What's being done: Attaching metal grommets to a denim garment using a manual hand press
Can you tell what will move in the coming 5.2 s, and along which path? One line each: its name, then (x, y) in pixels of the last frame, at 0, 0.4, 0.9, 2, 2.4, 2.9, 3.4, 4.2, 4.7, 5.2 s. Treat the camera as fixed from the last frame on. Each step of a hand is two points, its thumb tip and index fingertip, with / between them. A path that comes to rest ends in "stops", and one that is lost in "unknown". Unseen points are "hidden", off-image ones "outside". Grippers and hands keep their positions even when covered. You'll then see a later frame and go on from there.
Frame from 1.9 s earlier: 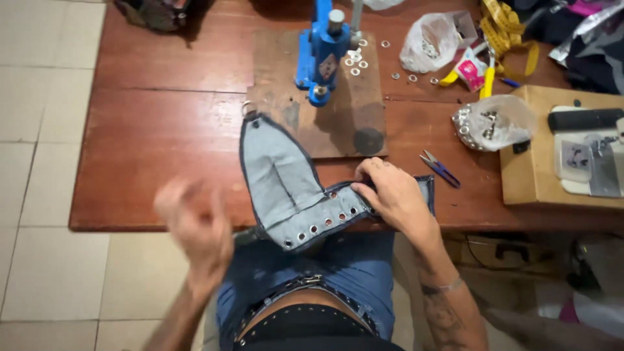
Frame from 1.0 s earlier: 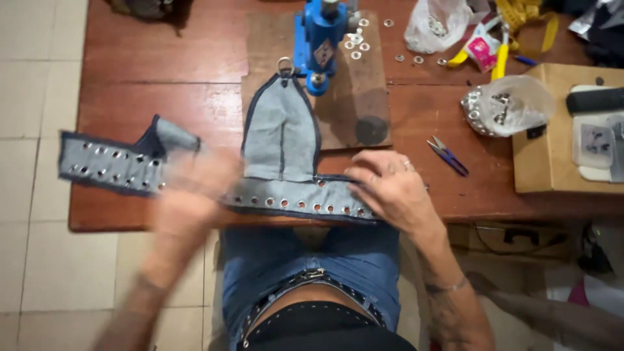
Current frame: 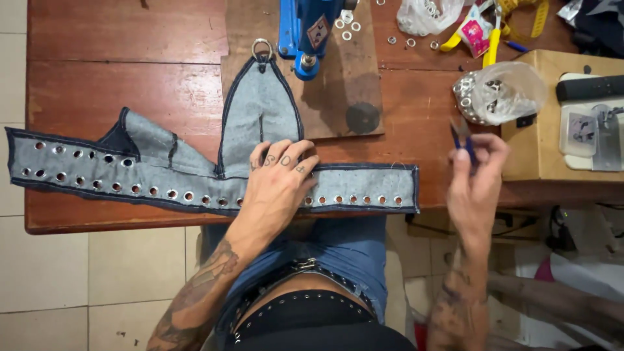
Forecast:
purple thread snips: (465, 143) (375, 173) (384, 182) (343, 186) (343, 187) (353, 194) (344, 181) (362, 186) (343, 183) (339, 183)
left hand: (315, 180)/(320, 157) (315, 180)/(323, 162) (322, 174)/(322, 171) (324, 175)/(317, 179) (323, 177)/(314, 178) (324, 176)/(310, 174) (326, 178)/(314, 179) (324, 178)/(316, 177) stops
right hand: (460, 152)/(473, 139) (364, 171)/(365, 161) (365, 182)/(374, 166) (335, 190)/(356, 196) (337, 191)/(353, 198) (341, 195)/(356, 191) (342, 188)/(351, 176) (352, 188)/(359, 179) (342, 190)/(354, 179) (339, 187)/(350, 178)

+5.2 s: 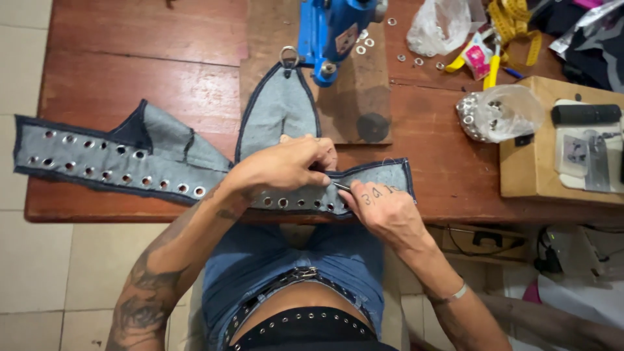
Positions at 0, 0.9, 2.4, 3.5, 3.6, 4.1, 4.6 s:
right hand: (344, 194)/(354, 185) (348, 196)/(357, 186) (349, 190)/(362, 188) (349, 189)/(360, 187) (349, 190)/(361, 188) (345, 189)/(355, 189) (345, 188)/(350, 201)

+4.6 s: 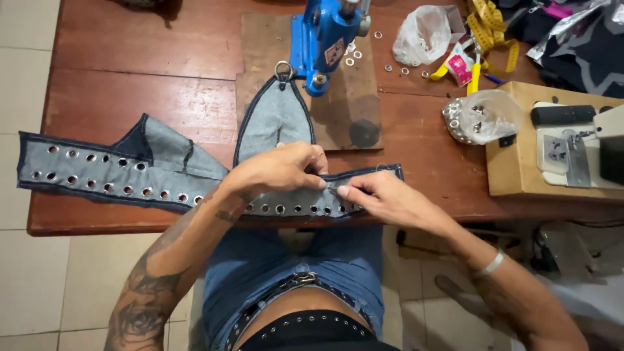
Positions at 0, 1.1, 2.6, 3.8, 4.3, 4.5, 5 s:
denim garment with grommets: (234, 174) (238, 174) (220, 184) (219, 183) (213, 162) (217, 140) (220, 110)
purple thread snips: (348, 190) hidden (441, 164) stops
left hand: (324, 185)/(318, 186) (324, 185)/(319, 179) (306, 196)/(306, 191) (307, 194)/(302, 189) (303, 161)/(301, 149) (300, 143)/(297, 125) (308, 87)/(306, 88)
right hand: (341, 190)/(346, 203) (356, 192)/(360, 207) (482, 105)/(492, 83) (327, 82)/(331, 82) (320, 162)/(318, 154) (321, 134)/(317, 136) (321, 83)/(318, 86)

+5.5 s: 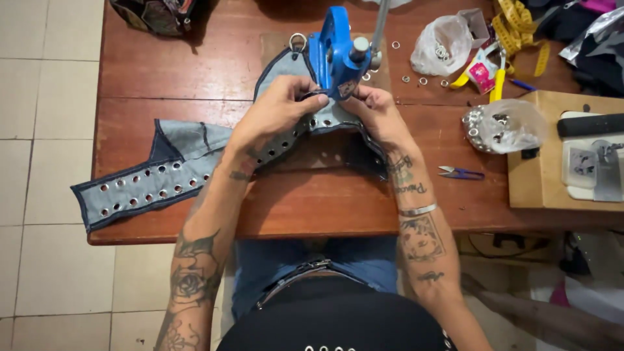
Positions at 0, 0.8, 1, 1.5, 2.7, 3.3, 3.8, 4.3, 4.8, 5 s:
left hand: (328, 102)/(322, 104) (334, 98)/(337, 84) (337, 106)/(338, 97) (337, 110)/(339, 95) (339, 111)/(338, 96) (340, 113)/(340, 96) (339, 112)/(340, 99) (338, 112)/(340, 98) (334, 110)/(339, 93) (337, 110)/(339, 92)
right hand: (332, 97)/(332, 97) (339, 103)/(332, 95) (339, 103)/(335, 99) (342, 103)/(340, 99) (339, 105)/(340, 95) (339, 105)/(338, 95) (342, 106)/(339, 100) (378, 68)/(391, 64) (357, 106)/(358, 103) (338, 103)/(342, 101)

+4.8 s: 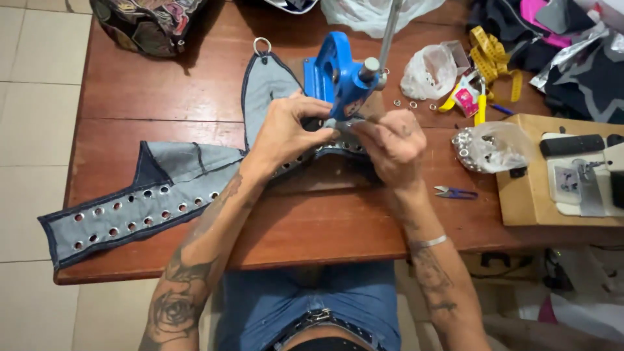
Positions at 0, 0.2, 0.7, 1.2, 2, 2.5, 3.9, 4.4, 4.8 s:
denim garment with grommets: (244, 159) (245, 159) (246, 159) (246, 159) (241, 162) (259, 167) (243, 163) stops
metal lever of blue hand press: (390, 29) (390, 29) (390, 29) (390, 29) (390, 29) (451, 35) (406, 146) (418, 116) (433, 81)
small silver grommet ring: (353, 121) (349, 121) (340, 121) (331, 121) (326, 122) (327, 122) hidden hidden hidden
left hand: (335, 131)/(339, 115) (337, 131)/(339, 113) (337, 133)/(343, 114) (337, 133)/(341, 113) outside outside (460, 278)/(457, 267) unknown
right hand: (358, 126)/(360, 124) (340, 124)/(344, 122) (337, 126)/(344, 118) (335, 129)/(344, 117) (335, 128)/(343, 122) (333, 127)/(351, 124) (317, 44)/(332, 54) stops

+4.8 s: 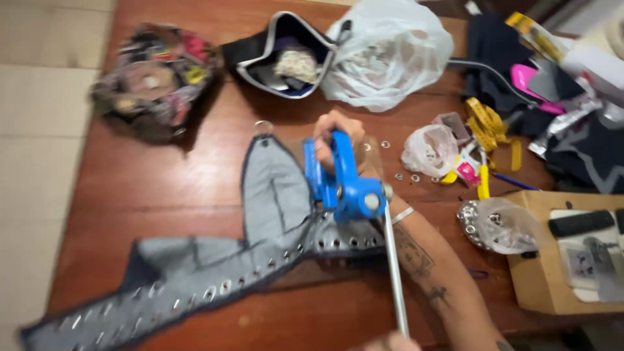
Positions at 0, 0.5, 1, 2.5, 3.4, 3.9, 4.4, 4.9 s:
denim garment with grommets: (244, 252) (244, 252) (221, 256) (244, 319) (238, 323) (236, 316) (235, 311) (217, 309)
metal lever of blue hand press: (439, 247) (470, 217) (401, 182) stops
right hand: (313, 143)/(331, 146) (357, 185)/(353, 185) (342, 186)/(337, 187) (350, 318)/(350, 314) (355, 334)/(352, 327) (369, 338)/(372, 323) (367, 335)/(368, 328) (357, 322)/(357, 289)

